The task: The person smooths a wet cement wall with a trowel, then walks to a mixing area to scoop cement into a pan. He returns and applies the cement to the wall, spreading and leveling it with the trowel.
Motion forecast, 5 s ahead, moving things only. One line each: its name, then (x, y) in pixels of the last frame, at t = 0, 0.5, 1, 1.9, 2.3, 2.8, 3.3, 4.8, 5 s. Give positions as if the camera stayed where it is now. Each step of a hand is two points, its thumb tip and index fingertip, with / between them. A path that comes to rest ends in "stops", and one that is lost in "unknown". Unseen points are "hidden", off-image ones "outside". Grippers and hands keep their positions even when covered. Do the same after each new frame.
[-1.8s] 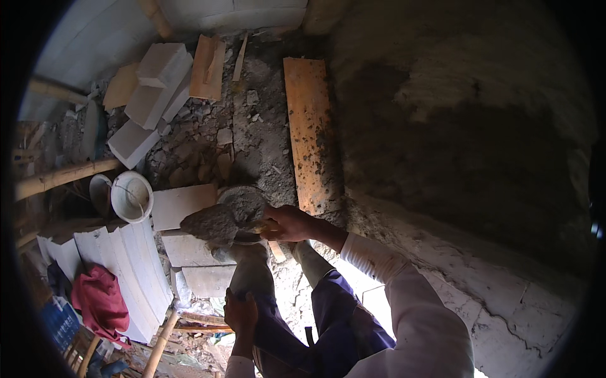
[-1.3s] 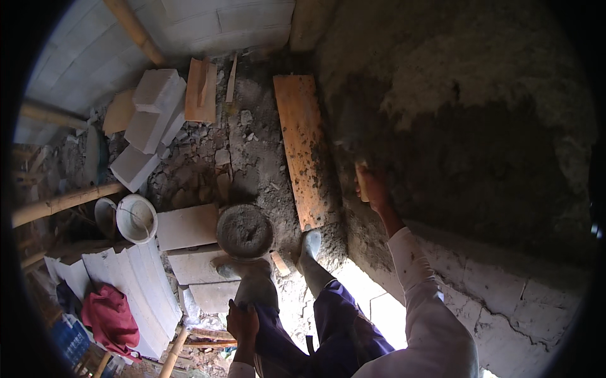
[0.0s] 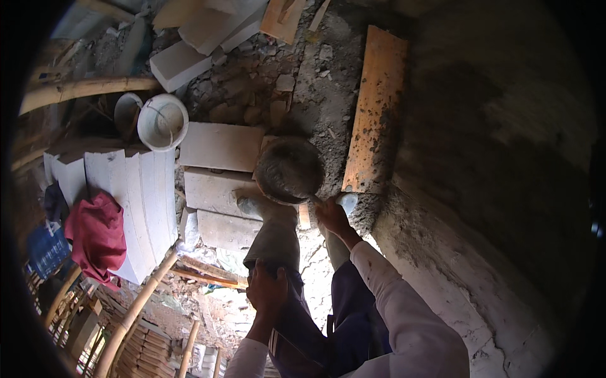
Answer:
wooden-handled steel trowel: (298, 187) (296, 184) (315, 165) (311, 167) (293, 182) (301, 188) (335, 139) (297, 189) (299, 185)
left hand: (281, 273)/(259, 264) (278, 268)/(256, 258) (272, 260)/(250, 250) (279, 275)/(257, 264) (281, 274)/(259, 265) (277, 273)/(255, 264) (271, 262)/(249, 252) (278, 273)/(257, 264) (278, 273)/(257, 264)
right hand: (315, 211)/(324, 204) (317, 210)/(326, 205) (369, 194)/(362, 190) (326, 193)/(326, 185) (301, 205)/(309, 195) (317, 213)/(328, 204) (382, 150)/(384, 160) (312, 213)/(321, 205) (314, 210)/(325, 197)

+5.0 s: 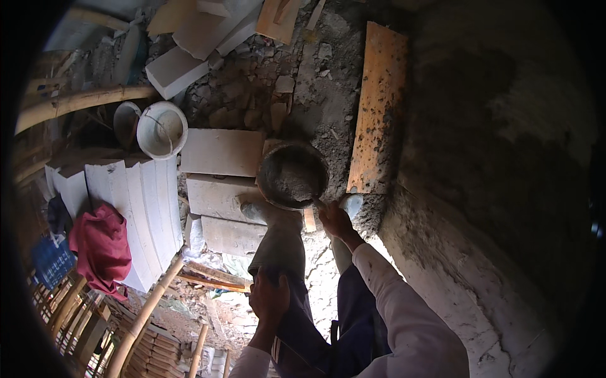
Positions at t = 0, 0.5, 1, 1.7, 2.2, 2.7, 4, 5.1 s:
wooden-handled steel trowel: (303, 189) (302, 190) (284, 188) (391, 151) (303, 172) (299, 182) (302, 190) (350, 178)
left hand: (283, 280)/(262, 271) (282, 279)/(260, 270) (275, 270)/(256, 264) (274, 265)/(256, 261) (287, 283)/(268, 276) unknown
right hand: (319, 214)/(330, 201) (319, 215)/(329, 206) (320, 213)/(327, 195) (403, 188)/(402, 191) (316, 185)/(317, 181) (316, 196)/(322, 189) (321, 220)/(328, 208) (363, 211)/(372, 205)

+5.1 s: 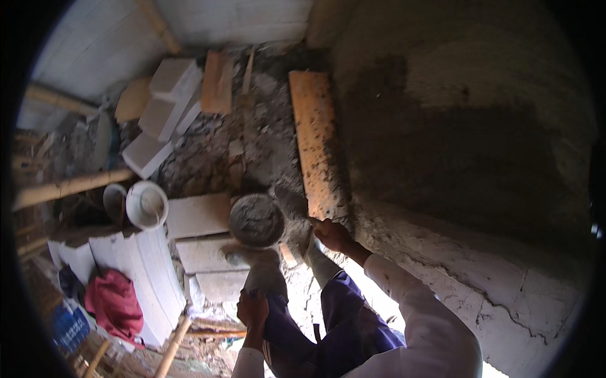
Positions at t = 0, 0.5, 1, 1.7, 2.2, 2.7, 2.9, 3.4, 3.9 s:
wooden-handled steel trowel: (297, 209) (265, 229) (270, 233) (254, 215) (337, 157) (267, 223) (266, 232) (273, 226) (257, 226)
left hand: (262, 294)/(247, 294) (270, 307)/(255, 305) (269, 304)/(254, 304) (259, 294)/(245, 295) (260, 293)/(246, 294) (271, 304)/(255, 304) (271, 303)/(255, 303) (270, 302)/(254, 303) (264, 295)/(247, 295)
right hand: (315, 232)/(323, 225) (275, 237)/(278, 231) (286, 250)/(294, 241) (304, 225)/(300, 214) (342, 189)/(345, 187) (280, 228)/(280, 224) (277, 244)/(281, 236) (290, 244)/(290, 234) (281, 243)/(284, 231)

